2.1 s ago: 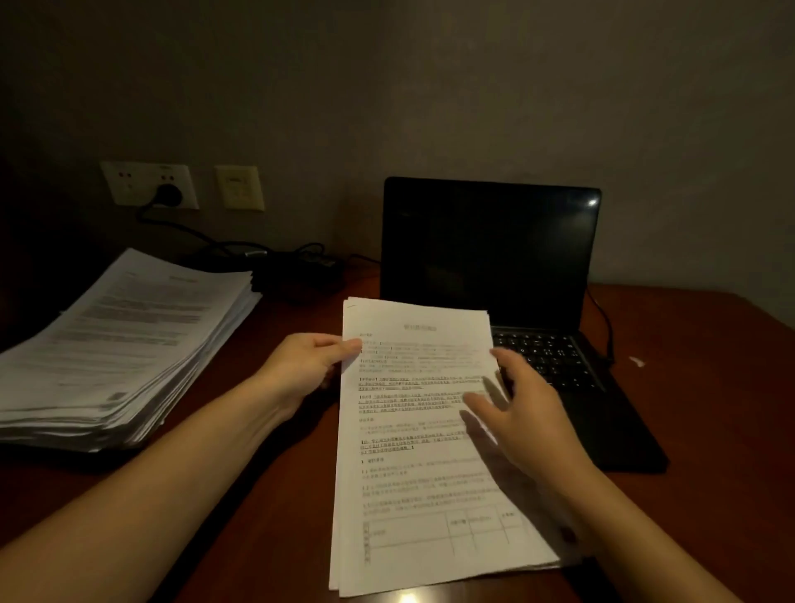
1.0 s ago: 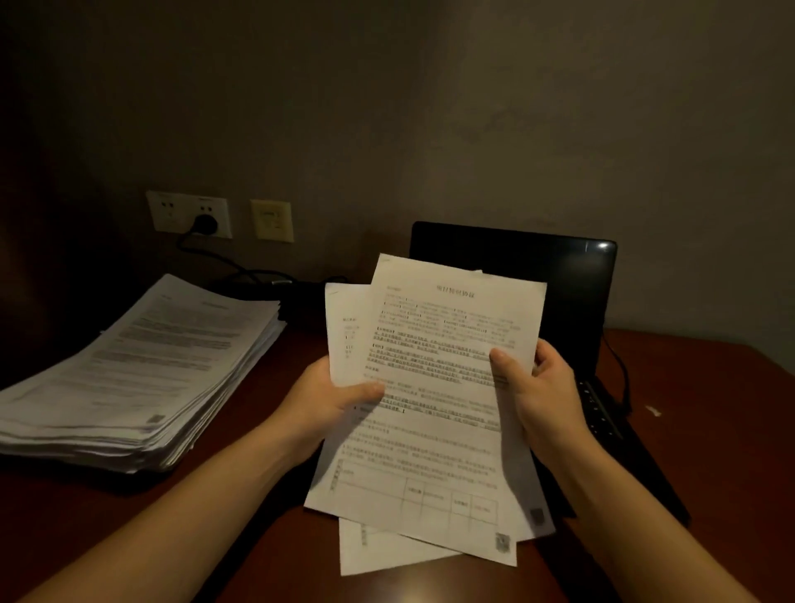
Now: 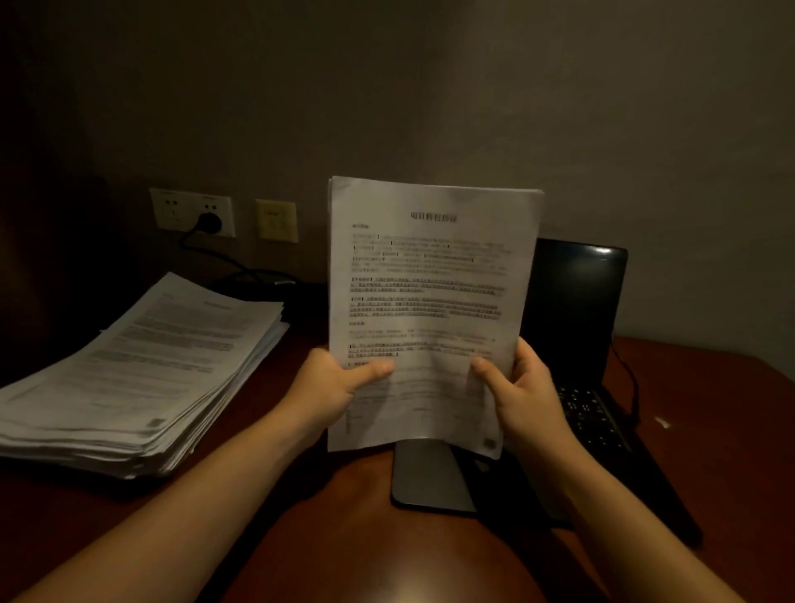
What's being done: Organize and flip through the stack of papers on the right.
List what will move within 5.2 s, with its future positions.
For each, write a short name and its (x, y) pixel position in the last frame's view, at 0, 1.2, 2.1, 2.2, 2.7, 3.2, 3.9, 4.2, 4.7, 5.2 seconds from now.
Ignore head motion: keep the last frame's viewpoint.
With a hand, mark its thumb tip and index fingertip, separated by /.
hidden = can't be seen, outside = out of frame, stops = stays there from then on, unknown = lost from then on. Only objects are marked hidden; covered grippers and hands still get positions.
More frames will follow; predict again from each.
thin bundle of printed sheets: (427, 317) (149, 367) hidden hidden hidden hidden hidden hidden hidden hidden
thick stack of printed papers: (149, 370) (149, 370) (89, 428) (99, 426) (163, 361) (217, 306) (202, 302) (215, 306) (200, 314) (187, 349)
left hand: (390, 365)/(389, 348) (84, 360)/(90, 310) (48, 382)/(54, 390) (51, 391)/(57, 387) (66, 338)/(85, 323) (149, 338)/(159, 323) (125, 248)/(133, 238) (156, 291)/(154, 285) (111, 239)/(36, 109) (59, 326)/(83, 296)
right hand: (476, 356)/(477, 334) (213, 372)/(234, 351) (177, 363)/(174, 364) (178, 371)/(175, 371) (206, 310)/(205, 296) (241, 324)/(272, 285) (236, 239)/(274, 216) (238, 302)/(262, 278) (211, 276)/(213, 240) (260, 288)/(269, 264)

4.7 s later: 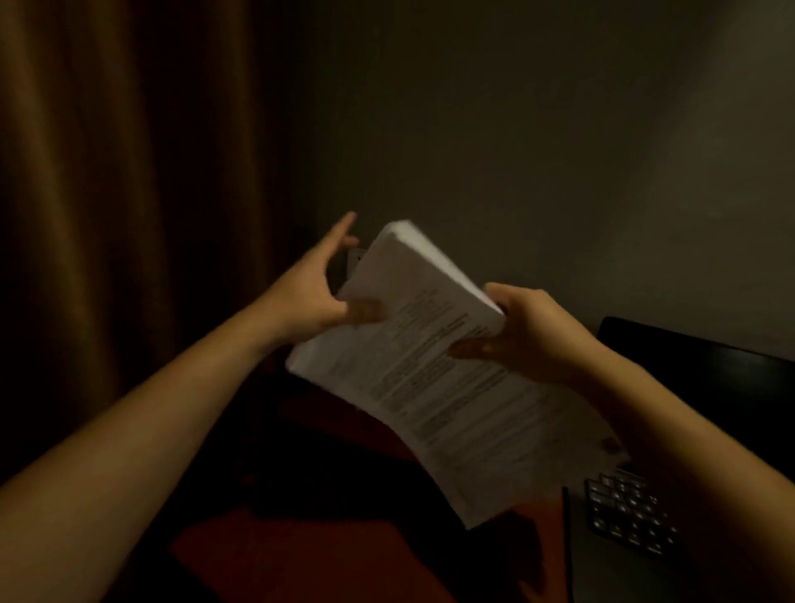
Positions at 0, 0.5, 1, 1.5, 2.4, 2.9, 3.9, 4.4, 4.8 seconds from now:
thick stack of printed papers: (435, 379) (410, 403) (420, 383) (429, 402) (423, 402) (426, 368) (428, 362) (410, 370) (364, 445)
left hand: (391, 311)/(358, 214) (349, 372)/(342, 343) (348, 371)/(337, 357) (362, 381)/(353, 358) (364, 364)/(356, 351) (419, 294)/(401, 240) (378, 351)/(379, 344) (364, 335)/(358, 345) (320, 404)/(313, 373)
right hand: (454, 351)/(462, 322) (480, 364)/(484, 342) (489, 390)/(498, 376) (506, 389)/(518, 366) (507, 383)/(517, 357) (450, 348)/(460, 319) (461, 377)/(478, 357) (461, 355)/(461, 357) (423, 434)/(444, 401)

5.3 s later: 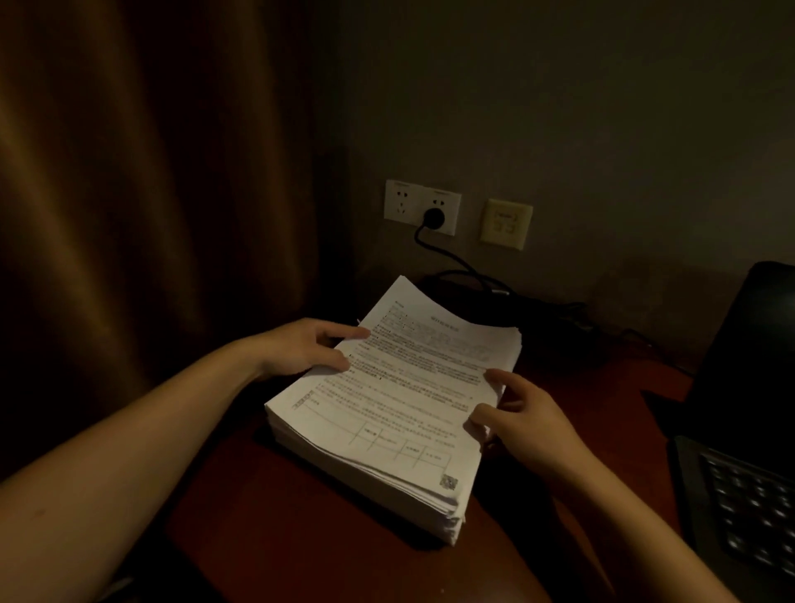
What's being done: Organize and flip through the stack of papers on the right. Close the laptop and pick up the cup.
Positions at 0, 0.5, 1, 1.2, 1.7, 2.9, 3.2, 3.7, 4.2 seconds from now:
thick stack of printed papers: (405, 395) (395, 371) (395, 366) (381, 331) stops
left hand: (346, 366)/(368, 332) (343, 345)/(365, 316) (355, 345)/(368, 318) (402, 347)/(390, 304) (652, 480)/(634, 383) outside outside outside outside
right hand: (471, 413)/(487, 365) (446, 388)/(469, 346) (435, 382)/(461, 352) (461, 376)/(500, 339) (754, 491)/(770, 432) outside outside outside outside

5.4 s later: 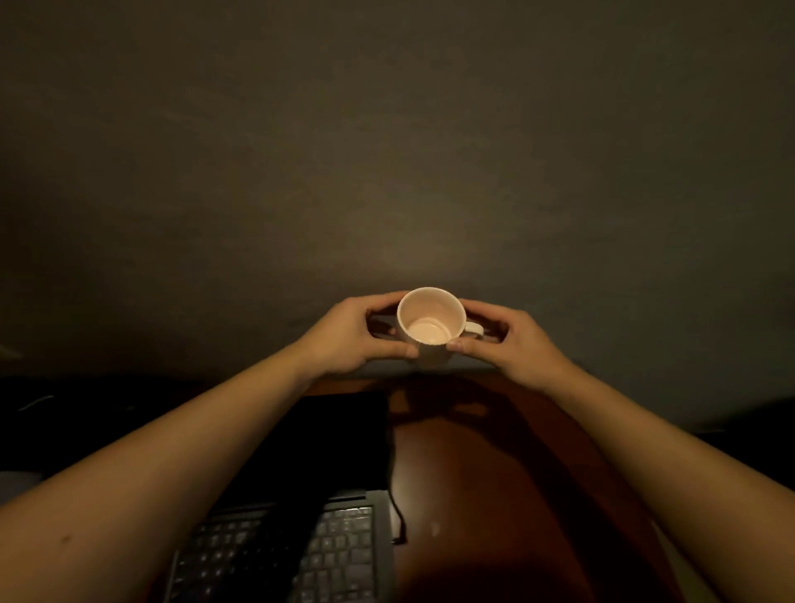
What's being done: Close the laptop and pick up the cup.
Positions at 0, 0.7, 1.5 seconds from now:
white mug: (431, 322) (619, 386) (599, 397)
left hand: (415, 356)/(418, 296) (619, 419)/(597, 368) (592, 427)/(577, 376)
right hand: (451, 350)/(449, 306) (620, 418)/(631, 371) (606, 427)/(607, 377)

